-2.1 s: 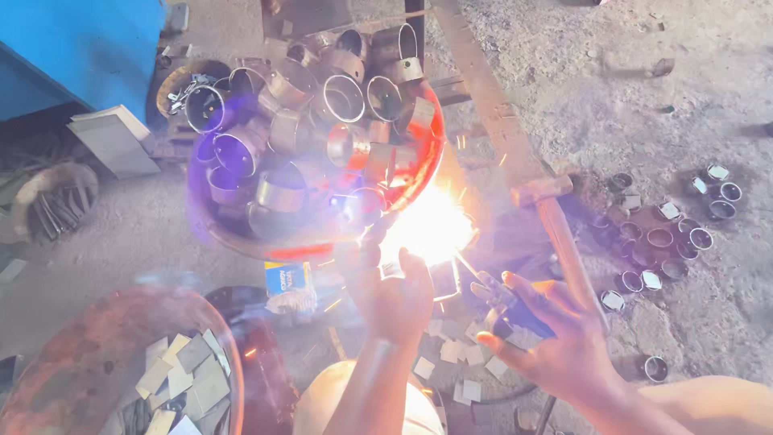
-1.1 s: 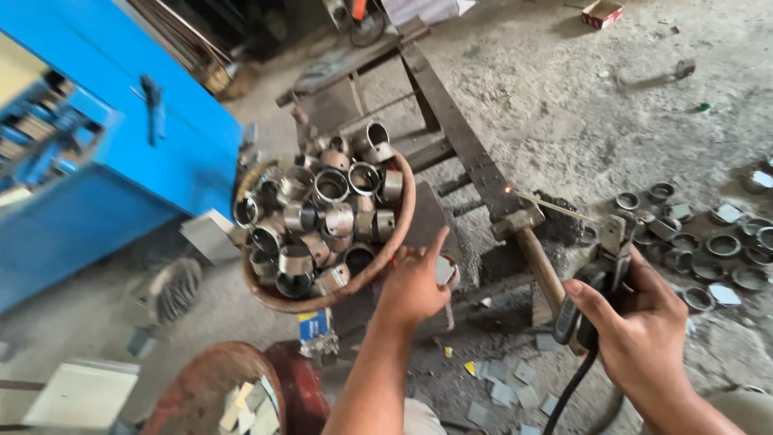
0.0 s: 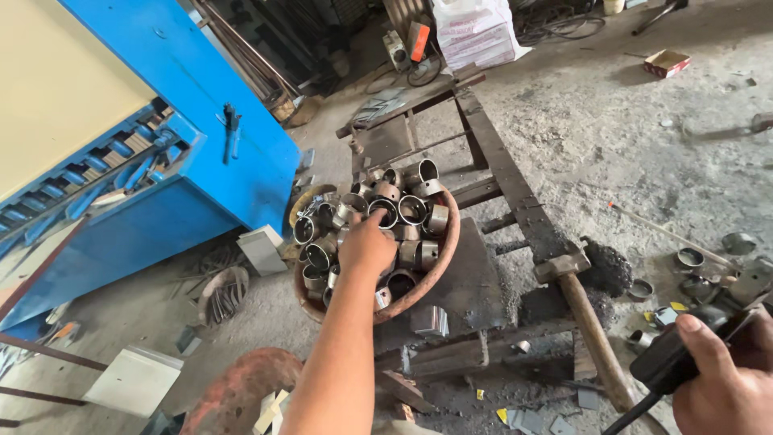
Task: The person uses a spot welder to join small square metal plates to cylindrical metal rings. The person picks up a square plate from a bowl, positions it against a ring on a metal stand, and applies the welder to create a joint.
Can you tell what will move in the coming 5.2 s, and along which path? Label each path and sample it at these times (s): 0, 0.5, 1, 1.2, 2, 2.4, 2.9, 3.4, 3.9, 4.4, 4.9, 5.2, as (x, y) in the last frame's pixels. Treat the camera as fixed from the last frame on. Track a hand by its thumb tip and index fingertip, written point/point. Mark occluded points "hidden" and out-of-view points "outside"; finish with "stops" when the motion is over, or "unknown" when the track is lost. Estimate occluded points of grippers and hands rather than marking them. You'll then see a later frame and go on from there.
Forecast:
black welding electrode holder: (700, 332) (692, 328) (687, 348) (688, 350) (680, 352) (669, 354) (663, 357) (657, 363) (649, 369) (615, 374) (606, 380) (603, 380)
cylindrical metal ring: (383, 214) (369, 198) (502, 310) (501, 313) (494, 324) stops
small square metal plate: hidden hidden hidden hidden hidden hidden (436, 325) (491, 324) (497, 323) stops
left hand: (384, 233)/(382, 211) (366, 218)/(364, 209) (482, 321)/(489, 320) (484, 320)/(489, 326) (443, 337)/(430, 334) (443, 333)/(424, 326) (449, 335)/(420, 318) (498, 344)/(479, 318) (504, 346)/(472, 315) (504, 345)/(473, 312) (507, 344)/(486, 319) (505, 344)/(495, 332)
right hand: (699, 354)/(684, 320) (677, 337)/(665, 321) (681, 331)/(693, 318) (678, 335)/(692, 316) (669, 340)/(684, 313) (659, 342)/(673, 316) (651, 347)/(666, 319) (646, 350)/(660, 324) (628, 362)/(649, 336) (580, 395)/(614, 340) (567, 402)/(599, 337) (570, 405)/(598, 339)

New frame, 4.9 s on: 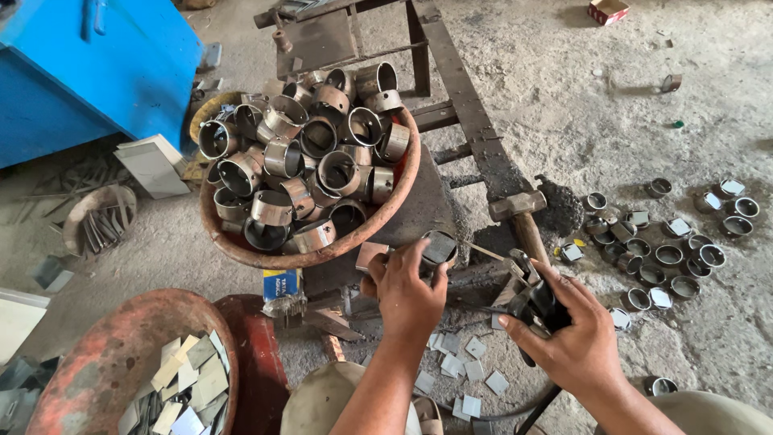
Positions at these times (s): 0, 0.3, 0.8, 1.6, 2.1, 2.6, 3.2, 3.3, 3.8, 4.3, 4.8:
black welding electrode holder: (537, 302) (535, 302) (533, 304) (530, 305) (526, 303) (530, 302) (528, 310) (545, 302) (536, 307) (524, 319) (495, 325)
left hand: (442, 269)/(424, 244) (442, 268)/(431, 257) (445, 271)/(434, 260) (448, 275)/(434, 259) (443, 276)/(430, 255) (442, 279)/(434, 255) (431, 284)/(431, 254) (436, 287)/(433, 258) (443, 298)/(435, 264) (402, 269)/(399, 246) (381, 266)/(376, 247)
right hand: (500, 322)/(536, 262) (503, 326)/(536, 264) (498, 326)/(533, 266) (498, 328)/(528, 264) (498, 328)/(527, 270) (498, 327)/(538, 268) (494, 333)/(533, 273) (510, 324)/(538, 288) (504, 327)/(547, 271) (489, 343)/(528, 275) (470, 355)/(492, 295)

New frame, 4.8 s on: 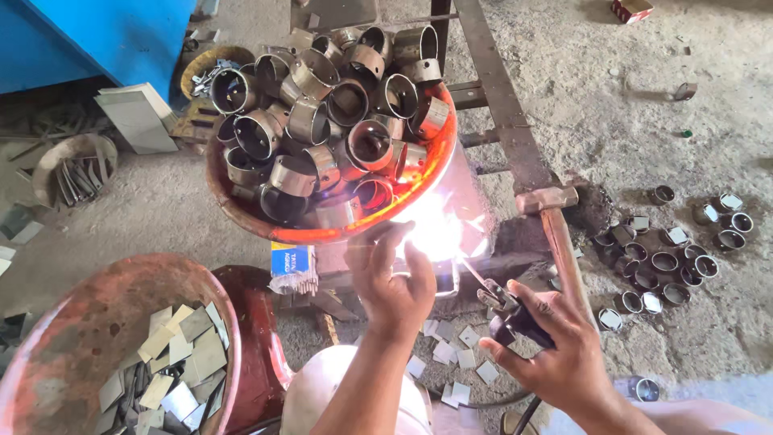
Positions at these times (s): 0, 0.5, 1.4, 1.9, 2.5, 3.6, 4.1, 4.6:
black welding electrode holder: (517, 317) (527, 313) (640, 275) (658, 283) (624, 281) (667, 278) (651, 277) (650, 280)
cylindrical metal ring: (463, 238) (463, 238) (470, 234) (504, 247) hidden hidden hidden hidden
small square metal plate: hidden hidden (469, 231) (506, 246) hidden hidden hidden hidden
cylindrical metal ring: (308, 121) (308, 121) (308, 121) (308, 121) hidden (467, 222) (463, 222) (471, 222)
left hand: (409, 246)/(410, 226) (414, 245)/(413, 216) (469, 250)/(475, 190) (497, 263)/(505, 209) (346, 101)/(305, 74) (470, 249)/(468, 224) (410, 248)/(388, 228) (478, 247)/(481, 227)
right hand: (488, 344)/(517, 286) (494, 337)/(531, 275) (619, 279)/(648, 241) (642, 269)/(658, 251) (646, 269)/(642, 262) (664, 265)/(681, 248) (645, 260)/(661, 248) (643, 268)/(662, 241)

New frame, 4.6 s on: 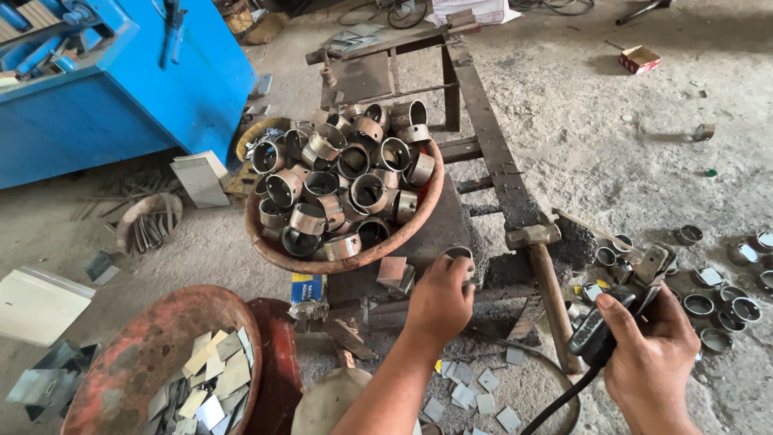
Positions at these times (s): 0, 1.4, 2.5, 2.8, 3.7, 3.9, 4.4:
black welding electrode holder: (616, 313) (603, 313) (556, 332) (546, 333) (540, 335) stops
small square metal plate: hidden (392, 273) (455, 269) (456, 268) (456, 269) (457, 270) hidden
left hand: (468, 285)/(469, 266) (403, 276)/(385, 269) (462, 287)/(439, 265) (460, 286)/(448, 272) (460, 288)/(449, 280) (459, 289)/(450, 282) (458, 298)/(452, 281)
right hand: (607, 301)/(625, 276) (597, 301)/(613, 281) (520, 348)/(559, 300) (510, 348)/(547, 298) (505, 350)/(541, 299) (507, 350)/(544, 299) (510, 353)/(542, 302)

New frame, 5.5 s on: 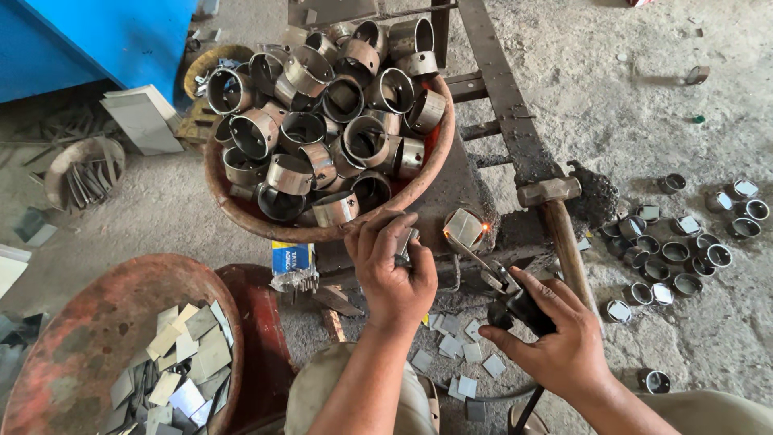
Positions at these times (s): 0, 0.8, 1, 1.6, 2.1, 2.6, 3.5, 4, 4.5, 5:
black welding electrode holder: (519, 302) (526, 302) (575, 282) (642, 286) (647, 294) (632, 285) (705, 277) hidden hidden hidden
hammer with wooden handle: (563, 237) (563, 237) (563, 237) (563, 237) (563, 237) (563, 237) (563, 237) (563, 237) (563, 237) (567, 211)
small square metal plate: (464, 226) (464, 226) (464, 226) (486, 223) hidden hidden hidden hidden hidden hidden
cylindrical metal ring: (290, 174) (290, 174) (290, 174) (290, 174) (290, 174) (273, 154) (456, 232) (454, 219) (452, 222) (461, 224)
left hand: (409, 242)/(412, 217) (425, 244)/(419, 215) (457, 256)/(445, 204) (487, 244)/(480, 192) (436, 155)/(425, 134) (279, 166)/(274, 144) (454, 233)/(437, 205) (454, 231)/(442, 192) (450, 230)/(438, 205) (457, 233)/(445, 206)
right hand: (486, 333)/(518, 267) (489, 328)/(529, 267) (550, 297)/(575, 258) (623, 254)/(632, 260) (621, 235)/(630, 242) (621, 228)/(632, 234) (732, 247)/(715, 246) unknown

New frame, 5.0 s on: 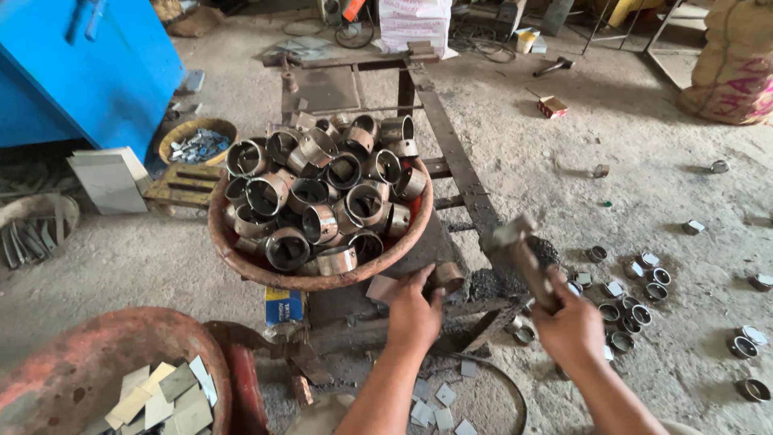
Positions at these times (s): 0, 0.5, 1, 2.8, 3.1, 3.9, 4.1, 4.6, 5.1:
black welding electrode holder: hidden hidden hidden hidden (707, 302) (528, 335) (525, 337) (526, 330) (531, 327)
hammer with wooden handle: (529, 268) (501, 260) (524, 287) (519, 292) stops
left hand: (442, 288)/(431, 264) (440, 288)/(430, 263) (434, 286)/(422, 274) (442, 301)/(424, 280) (443, 303)/(426, 279) (448, 302)/(439, 292) (448, 305)/(437, 293) (454, 298)/(434, 283) (466, 299)/(454, 256)
right hand: (536, 309)/(551, 274) (528, 302)/(523, 264) (526, 321)/(540, 285) unknown

